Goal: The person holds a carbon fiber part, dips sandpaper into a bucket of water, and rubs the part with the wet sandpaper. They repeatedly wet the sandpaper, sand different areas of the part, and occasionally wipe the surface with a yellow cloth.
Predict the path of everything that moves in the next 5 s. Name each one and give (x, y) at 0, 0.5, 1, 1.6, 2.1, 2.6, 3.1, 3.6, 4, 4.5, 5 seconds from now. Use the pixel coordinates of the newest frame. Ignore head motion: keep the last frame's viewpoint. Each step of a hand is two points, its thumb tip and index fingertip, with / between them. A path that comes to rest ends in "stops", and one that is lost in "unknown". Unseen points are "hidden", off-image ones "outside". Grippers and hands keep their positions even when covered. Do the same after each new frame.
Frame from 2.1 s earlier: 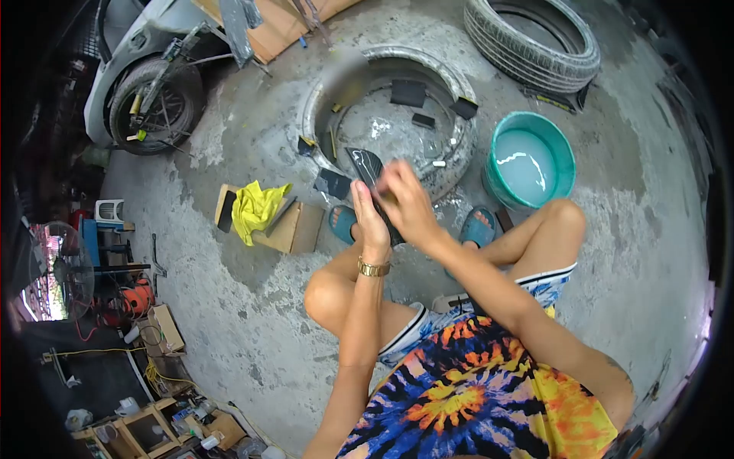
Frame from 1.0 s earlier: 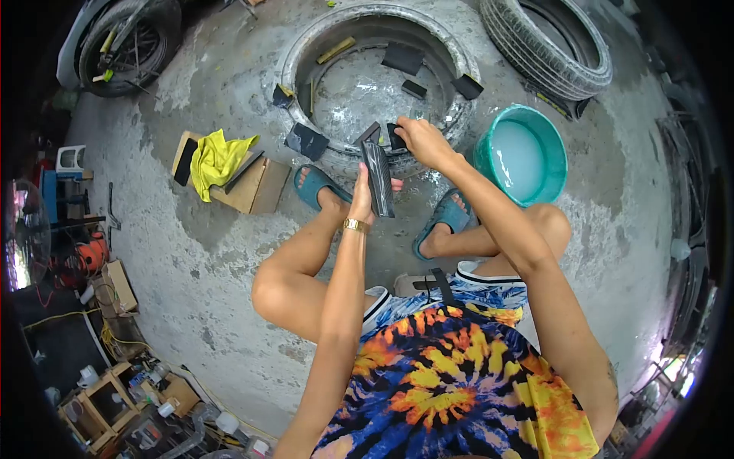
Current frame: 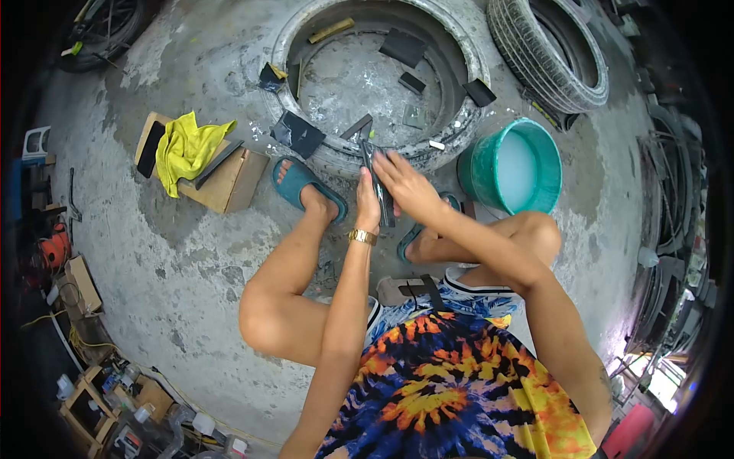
black carbon fiber part: (380, 189) (379, 187) (378, 187) (377, 187) (371, 183) (370, 181) (373, 183) (370, 183) (410, 181) (517, 171) hidden
black sandpaper with yellow pad: (388, 157) (390, 166) (385, 150) (384, 163) (383, 157) (382, 151) (381, 145) (383, 162) (496, 135) (606, 181) (616, 181)
left hand: (351, 169)/(372, 166) (353, 163)/(373, 161) (362, 166)/(385, 174) (358, 165)/(378, 176) (354, 164)/(376, 172) (352, 164)/(372, 168) (356, 165)/(378, 175) (354, 165)/(369, 169) (390, 165)/(408, 176) (524, 156)/(516, 169) (494, 174)/(489, 169)
right hand: (398, 199)/(377, 161) (393, 191)/(377, 160) (384, 174)/(373, 150) (390, 191)/(378, 166) (396, 200)/(387, 178) (405, 220)/(388, 192) (387, 169)/(374, 143) (385, 192)/(375, 169) (507, 139)/(496, 127) (610, 183)/(606, 176) (622, 186)/(621, 178)

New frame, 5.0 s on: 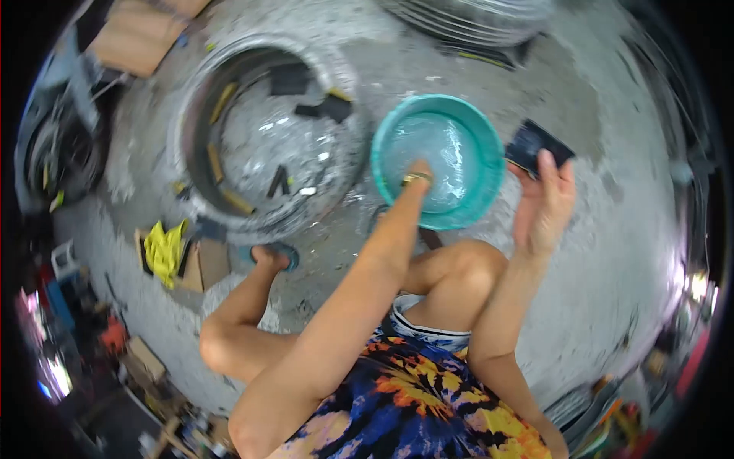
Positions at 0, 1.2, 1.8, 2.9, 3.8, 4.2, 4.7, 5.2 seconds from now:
black carbon fiber part: hidden (269, 227) (265, 221) (265, 221) (258, 242) (245, 284) (248, 274) (257, 269)
black sandpaper with yellow pad: (537, 149) (298, 239) (334, 248) (360, 256) (333, 260) (305, 284) (242, 289) (288, 330)
left hand: (424, 168)/(422, 162) (259, 224)/(255, 229) (232, 230)/(229, 218) (321, 268)/(313, 269) (244, 242)/(245, 248) (230, 294)/(228, 280) (237, 287)/(238, 268) (236, 273)/(246, 272)
right hand: (551, 154)/(547, 139) (293, 236)/(294, 225) (332, 247)/(332, 238) (357, 256)/(360, 240) (336, 259)/(332, 247) (314, 289)/(299, 274) (276, 317)/(249, 304) (317, 347)/(290, 337)

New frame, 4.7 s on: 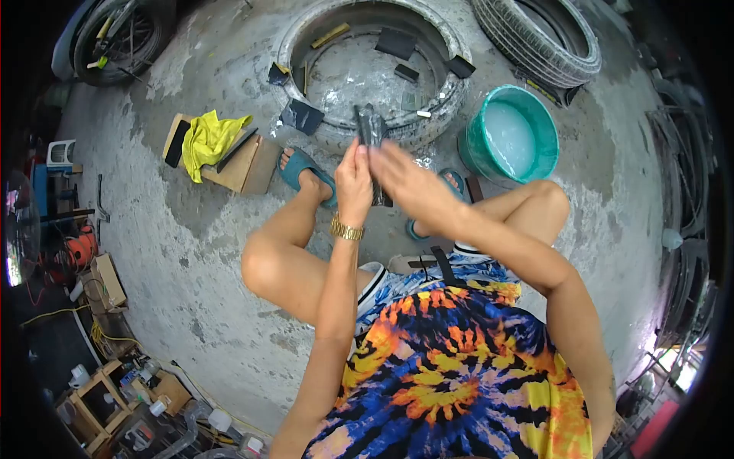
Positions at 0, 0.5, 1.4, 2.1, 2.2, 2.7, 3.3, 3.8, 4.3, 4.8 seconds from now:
black carbon fiber part: (372, 143) (373, 149) (371, 143) (374, 162) (377, 164) (374, 157) (374, 168) stops
black sandpaper with yellow pad: (378, 143) (402, 208) (418, 164) (518, 120) (512, 129) (512, 140) (457, 146) (392, 156) (391, 151) (383, 134)
left hand: (361, 146)/(359, 137) (354, 140)/(356, 149) (326, 153)/(368, 147) (355, 145)/(371, 143) (360, 146)/(376, 145) (362, 147)/(374, 146) (361, 153)/(373, 155) stops
right hand: (398, 188)/(379, 162) (426, 235)/(404, 215) (428, 160)/(419, 157) (519, 117)/(520, 111) (511, 127)/(512, 123) (512, 135)/(510, 134) (396, 173)/(378, 150) (394, 183)/(380, 161) (393, 177)/(381, 156) (389, 164)/(377, 141)

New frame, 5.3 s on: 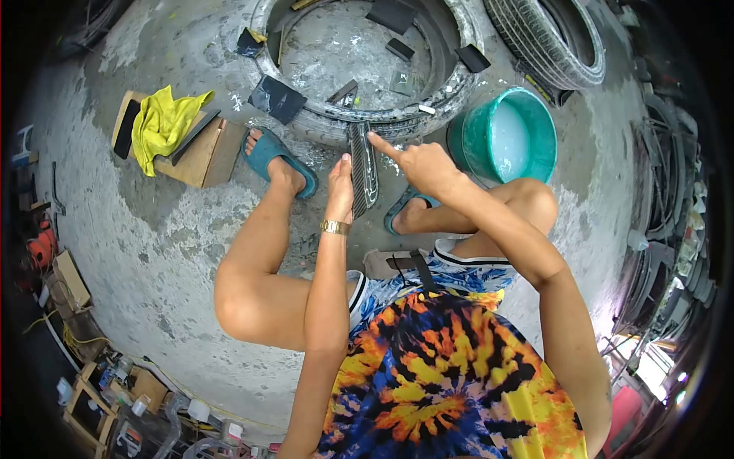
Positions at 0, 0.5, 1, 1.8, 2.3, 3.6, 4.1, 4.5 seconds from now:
black sandpaper with yellow pad: (388, 149) (394, 166) (401, 183) (392, 166) (390, 172) hidden hidden (376, 132)
right hand: (411, 165)/(375, 132) (413, 212)/(397, 188) (398, 176)/(396, 167) (376, 154)/(386, 152) (379, 165)/(388, 164) (386, 167)/(374, 153) (396, 185)/(388, 169) (382, 138)/(376, 127)

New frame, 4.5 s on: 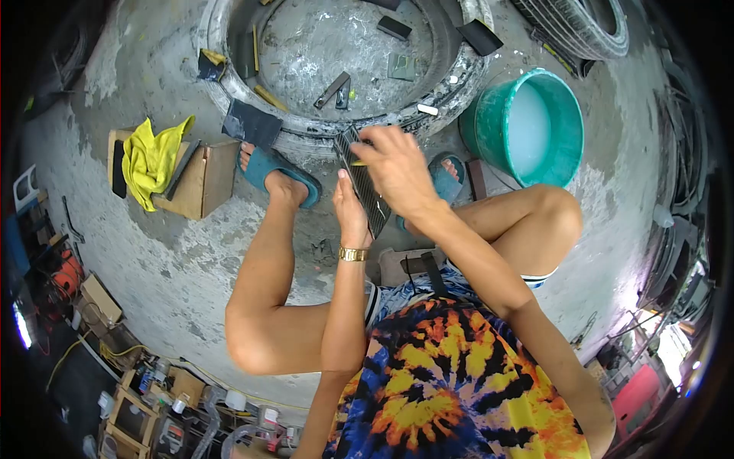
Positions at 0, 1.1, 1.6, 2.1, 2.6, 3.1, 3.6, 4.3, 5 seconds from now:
black sandpaper with yellow pad: (362, 156) (395, 132) hidden hidden hidden (423, 244) (400, 173) (382, 181) (378, 171)
right hand: (371, 163)/(362, 149) (412, 139)/(397, 116) (474, 102)/(467, 75) (469, 100)/(461, 72) (400, 199)/(365, 170) (408, 221)/(398, 200) (386, 181)/(393, 178) (371, 175)/(365, 166) (367, 167)/(363, 160)

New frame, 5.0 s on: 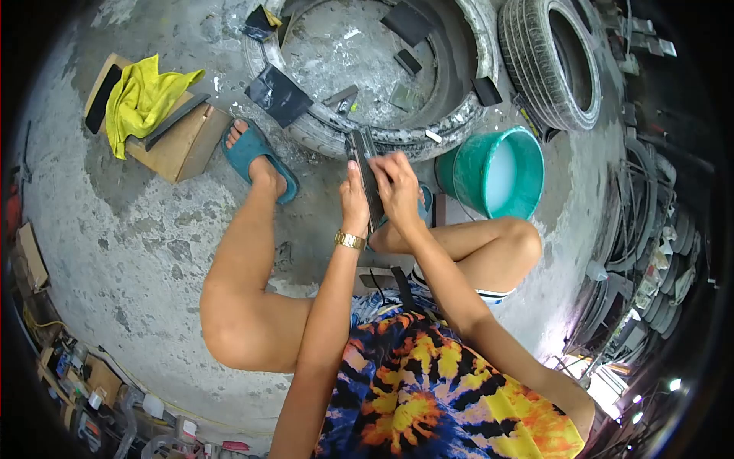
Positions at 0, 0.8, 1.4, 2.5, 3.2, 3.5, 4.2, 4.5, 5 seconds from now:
black carbon fiber part: (367, 177) (367, 175) (363, 178) (372, 183) (376, 184) (375, 183) (398, 191) (401, 202) (126, 294)
black sandpaper with yellow pad: (388, 174) (398, 145) (381, 161) (420, 168) (398, 172) (397, 183) (496, 149) (523, 210) (285, 112)
left hand: (349, 162)/(369, 175) (348, 160)/(370, 174) (347, 161)/(371, 175) (356, 164)/(377, 174) (355, 165)/(377, 188) (354, 164)/(375, 190) (379, 170)/(403, 182) (376, 185)/(410, 182) (103, 309)/(108, 271)
right hand: (378, 169)/(376, 161) (389, 152)/(390, 134) (378, 172)/(371, 150) (411, 171)/(412, 158) (386, 166)/(403, 173) (386, 174)/(400, 185) (490, 141)/(489, 135) (520, 208)/(525, 193) (292, 133)/(301, 113)

